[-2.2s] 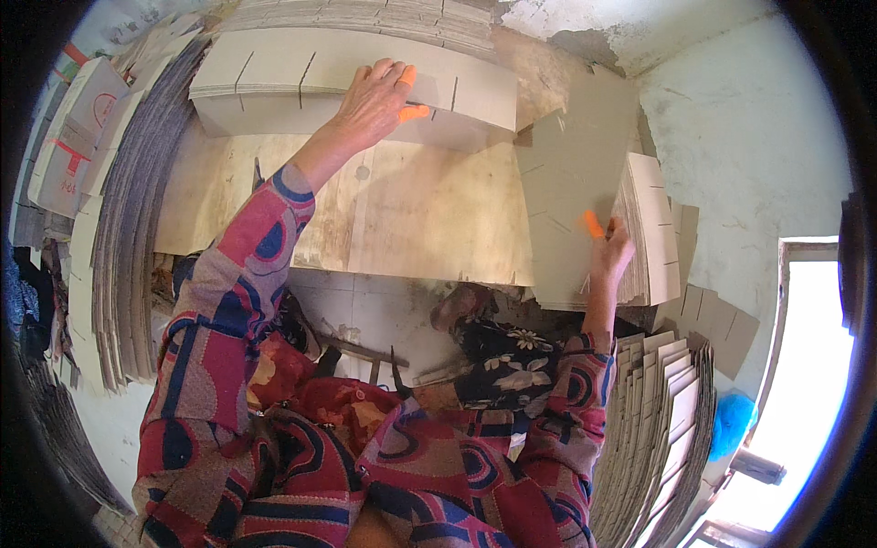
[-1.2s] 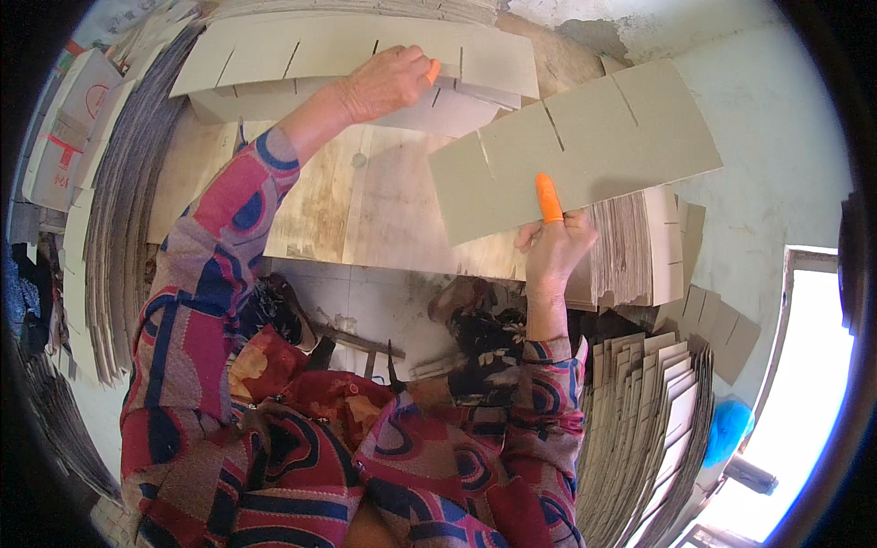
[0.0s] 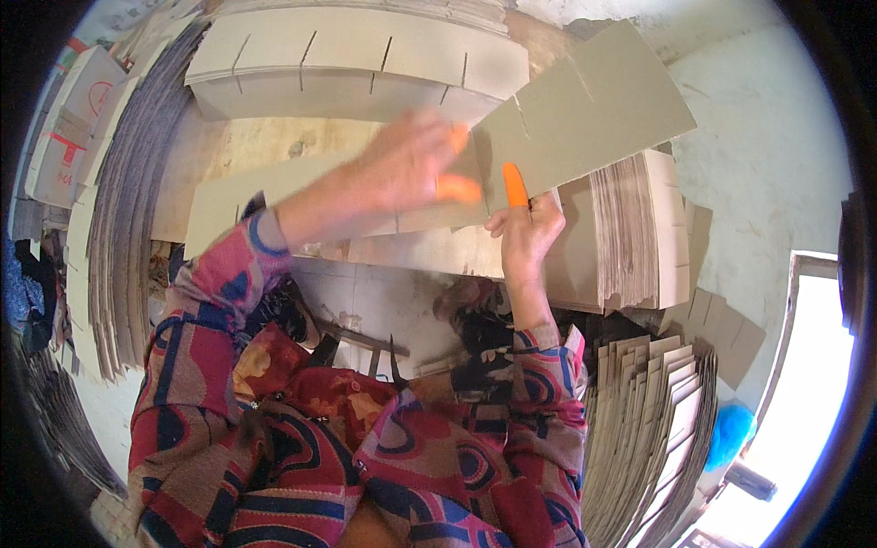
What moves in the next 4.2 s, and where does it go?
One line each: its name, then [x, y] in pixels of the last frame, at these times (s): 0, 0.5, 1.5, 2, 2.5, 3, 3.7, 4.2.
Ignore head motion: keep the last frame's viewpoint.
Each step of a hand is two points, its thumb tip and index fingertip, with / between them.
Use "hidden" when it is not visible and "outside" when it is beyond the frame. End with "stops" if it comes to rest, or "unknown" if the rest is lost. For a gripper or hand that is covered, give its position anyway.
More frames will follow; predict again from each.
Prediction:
short slotted cardboard strip: [575, 119] [569, 116] [572, 108] [576, 118] [567, 121] [563, 116] [553, 109] [545, 105]
long slotted cardboard strip: [349, 199] [379, 180] [377, 183] [390, 179] [406, 176] [406, 174] [404, 184] [402, 238]
long slotted cardboard strip: [356, 44] [353, 42] [354, 78] [366, 134] hidden hidden hidden hidden
long slotted cardboard strip: hidden hidden hidden [354, 42] [358, 43] [353, 43] [382, 59] [392, 149]
left hand: [462, 184]/[459, 132] [401, 77]/[408, 69] [427, 99]/[456, 68] [439, 186]/[457, 160] [426, 86]/[420, 46] [401, 68]/[411, 56] [430, 64]/[459, 31] [463, 163]/[494, 132]
right hand: [514, 205]/[509, 181] [499, 198]/[496, 187] [497, 201]/[490, 184] [532, 187]/[538, 184] [523, 187]/[529, 178] [524, 193]/[527, 186] [526, 186]/[529, 176] [544, 189]/[547, 188]

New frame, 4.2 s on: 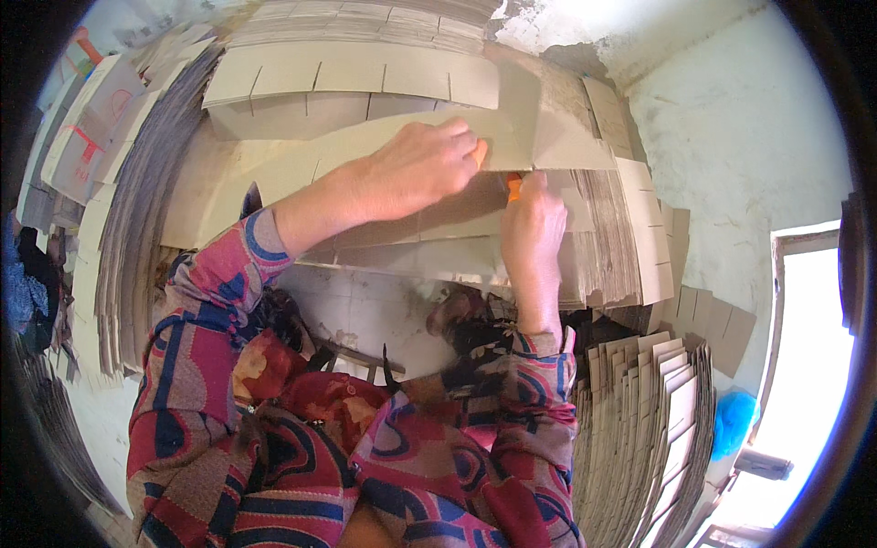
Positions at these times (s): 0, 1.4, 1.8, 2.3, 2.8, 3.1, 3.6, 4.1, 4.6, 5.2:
short slotted cardboard strip: [518, 121] [470, 214] stops
long slotted cardboard strip: [397, 230] [370, 237] [362, 250] [355, 257] [346, 254] [353, 255] stops
long slotted cardboard strip: hidden [337, 226] [337, 226] [337, 226] [337, 226] [314, 218] [330, 206] stops
long slotted cardboard strip: [391, 153] [327, 164] [327, 164] [327, 164] [327, 164] [327, 164] [329, 149] stops
short slotted cardboard strip: hidden [550, 198] [577, 144] [448, 183] [434, 177] [423, 184] [406, 187] [401, 216] stops
short slotted cardboard strip: hidden hidden hidden [538, 201] [538, 201] [538, 201] [538, 201] [538, 201] [552, 204] [602, 142]
left hand: [449, 171]/[474, 144] [357, 226]/[352, 195] [349, 238]/[348, 229] [359, 254]/[357, 240] [362, 251]/[360, 239] [354, 212]/[351, 192] [333, 142]/[334, 140] [325, 153]/[323, 125] [294, 241]/[282, 218] [309, 249]/[295, 220]
right hand: [521, 193]/[523, 192] [586, 247]/[590, 239] [595, 226]/[620, 205] [491, 243]/[510, 197] [483, 235]/[490, 190] [474, 245]/[478, 201] [454, 232]/[444, 191] [507, 225]/[510, 203] [571, 241]/[587, 237] [591, 207]/[614, 185]

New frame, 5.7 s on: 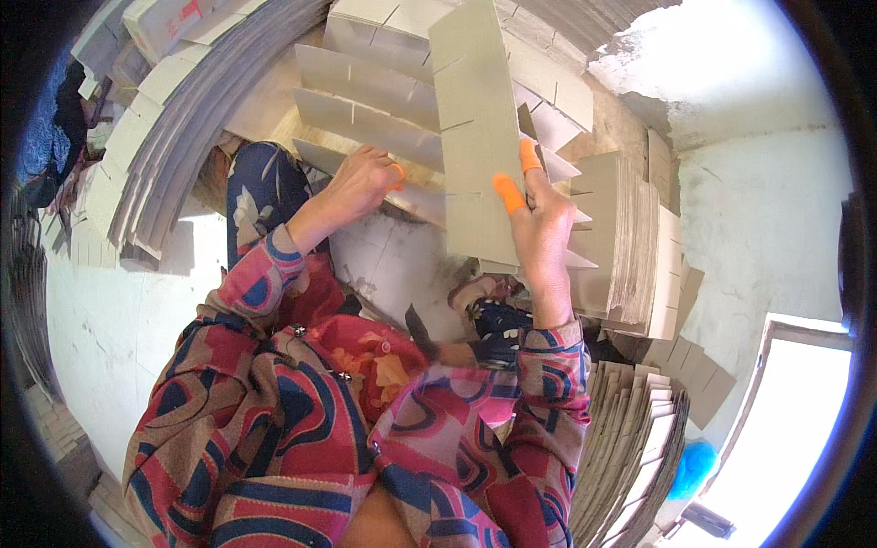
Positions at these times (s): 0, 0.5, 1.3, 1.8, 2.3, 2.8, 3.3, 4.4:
long slotted cardboard strip: [411, 196] [407, 190] [415, 190] [449, 205] [449, 205] [449, 205] [369, 177] [405, 183]
short slotted cardboard strip: [477, 130] [466, 129] [428, 159] stops
short slotted cardboard strip: [596, 226] [596, 226] [596, 226] [597, 226] [605, 227] [507, 103] [365, 80] [340, 94]
left hand: [396, 186]/[399, 176] [398, 184]/[402, 175] [398, 181]/[401, 177] [389, 187]/[399, 145] [375, 178]/[379, 141] [344, 159]/[339, 128] [346, 159]/[346, 145] [354, 156]/[356, 140]
right hand: [506, 179]/[528, 143] [490, 166]/[508, 129] [435, 173]/[440, 168] [613, 257]/[632, 250] [620, 266]/[629, 268] [529, 161]/[572, 123] [421, 127]/[441, 79] [402, 130]/[404, 91]

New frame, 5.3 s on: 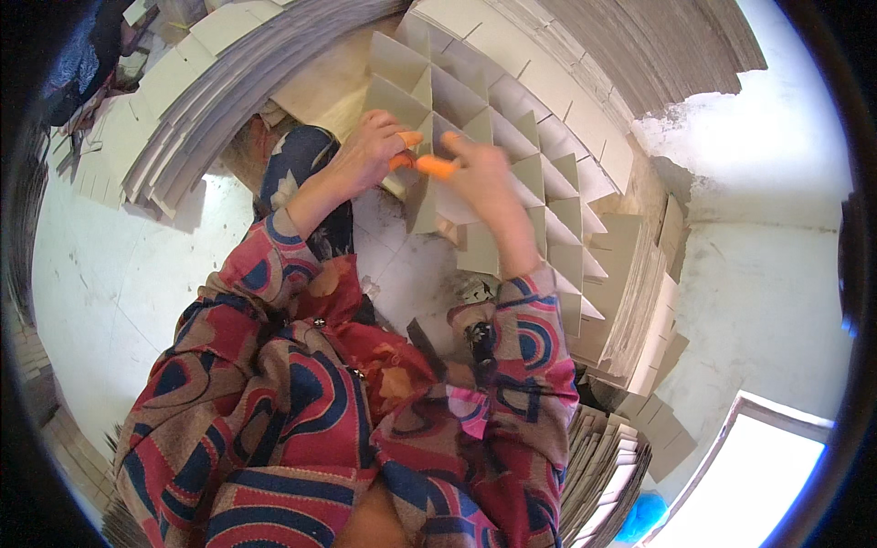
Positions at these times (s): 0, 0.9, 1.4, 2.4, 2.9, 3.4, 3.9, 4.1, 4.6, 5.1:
long slotted cardboard strip: [455, 205] [400, 87] [226, 47] hidden hidden hidden hidden hidden hidden hidden
short slotted cardboard strip: hidden hidden [602, 282] [623, 284] [670, 249] [653, 235] [661, 236] [661, 235] [663, 231] [647, 218]
long slotted cardboard strip: hidden hidden [529, 73] [529, 73] [520, 76] [515, 75] [500, 108] [490, 113] [486, 173] [484, 198]
long slotted cardboard strip: hidden hidden hidden hidden hidden hidden hidden [602, 107] [602, 107] [555, 82]
left hand: [406, 162]/[421, 141] [386, 121]/[418, 84] [240, 45]/[238, 30] [391, 109]/[390, 93] [566, 133]/[569, 112] [564, 123]/[567, 120] [555, 161]/[587, 158] [552, 164]/[584, 157] [536, 238]/[571, 231] [552, 126]/[559, 111]
right hand: [444, 165]/[454, 158] [579, 231]/[602, 202] [609, 297]/[619, 289] [630, 317]/[634, 319] [631, 275]/[632, 270] [612, 262]/[615, 252] [606, 266]/[613, 248] [604, 267]/[612, 251] [597, 264]/[609, 244] [581, 253]/[589, 236]

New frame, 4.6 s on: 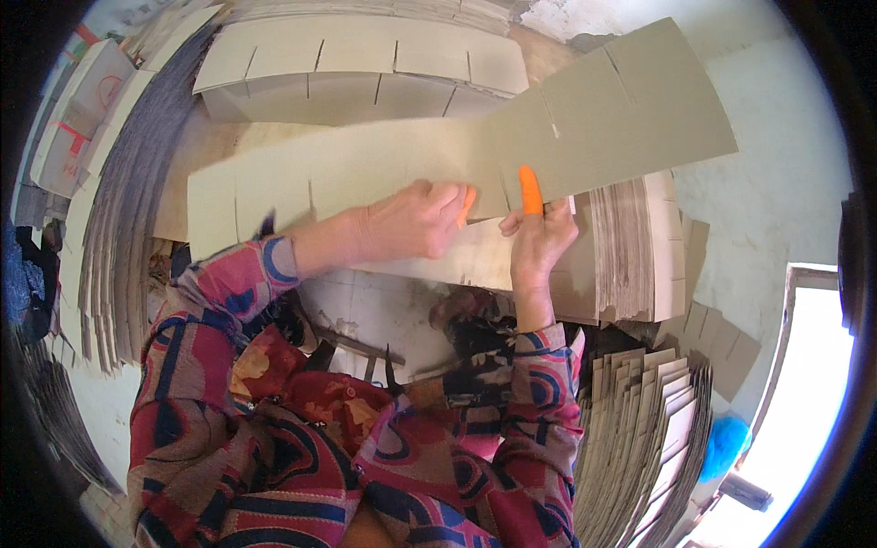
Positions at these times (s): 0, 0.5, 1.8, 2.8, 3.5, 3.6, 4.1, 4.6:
short slotted cardboard strip: [596, 123] [566, 117] [556, 121] [563, 133] [547, 129] [549, 127] [553, 124] [497, 209]
long slotted cardboard strip: [370, 171] [385, 193] [379, 221] [405, 188] [399, 190] [401, 191] [405, 251] [401, 242]
long slotted cardboard strip: [359, 48] [352, 44] [361, 130] hidden hidden hidden hidden [405, 206]
long slotted cardboard strip: hidden hidden [356, 48] [357, 53] [370, 58] [375, 61] [404, 141] [349, 152]
left hand: [431, 223]/[465, 194] [403, 82]/[402, 61] [432, 170]/[452, 141] [411, 67]/[409, 57] [422, 83]/[451, 49] [431, 96]/[459, 60] [450, 180]/[491, 151] [395, 158]/[400, 139]
right hand: [531, 209]/[531, 177] [504, 205]/[503, 180] [511, 205]/[517, 193] [525, 194]/[537, 179] [513, 200]/[521, 191] [514, 202]/[523, 192] [519, 204]/[530, 190] [453, 168]/[450, 162]

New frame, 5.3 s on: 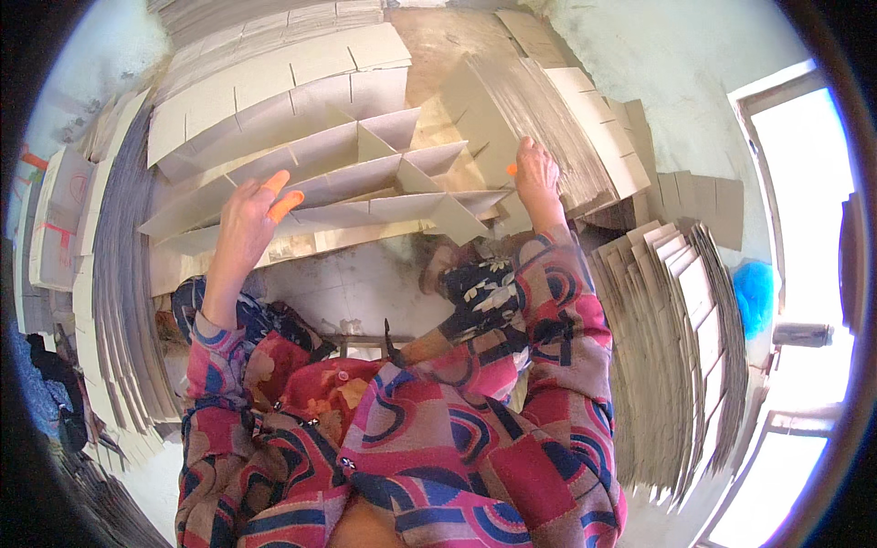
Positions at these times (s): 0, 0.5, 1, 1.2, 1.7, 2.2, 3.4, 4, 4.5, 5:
long slotted cardboard strip: [343, 219] [343, 219] [323, 236] [322, 239] [321, 243] [320, 241] [324, 228] [331, 227] [331, 227] [301, 238]
short slotted cardboard strip: [486, 137] [493, 119] [407, 128] [377, 147] [358, 157] [346, 168] [343, 174] [347, 187] [347, 187] hidden
short slotted cardboard strip: hidden hidden hidden [453, 143] [453, 143] [453, 143] [453, 143] [485, 138] [489, 64] [214, 204]
left hand: [297, 198]/[282, 173] [308, 217]/[298, 192] [306, 233]/[310, 221] [314, 239]/[314, 228] [316, 243]/[316, 231] [312, 238]/[315, 232] [302, 229]/[312, 218] [298, 239]/[287, 212] [278, 244]/[265, 226] [280, 243]/[276, 236]
right hand: [524, 163]/[528, 151] [533, 142]/[533, 134] [458, 157]/[466, 112] [423, 179]/[425, 137] [396, 172]/[393, 133] [376, 167]/[359, 137] [389, 197]/[369, 169] [531, 163]/[538, 150] [529, 123]/[545, 101] [329, 194]/[318, 139]

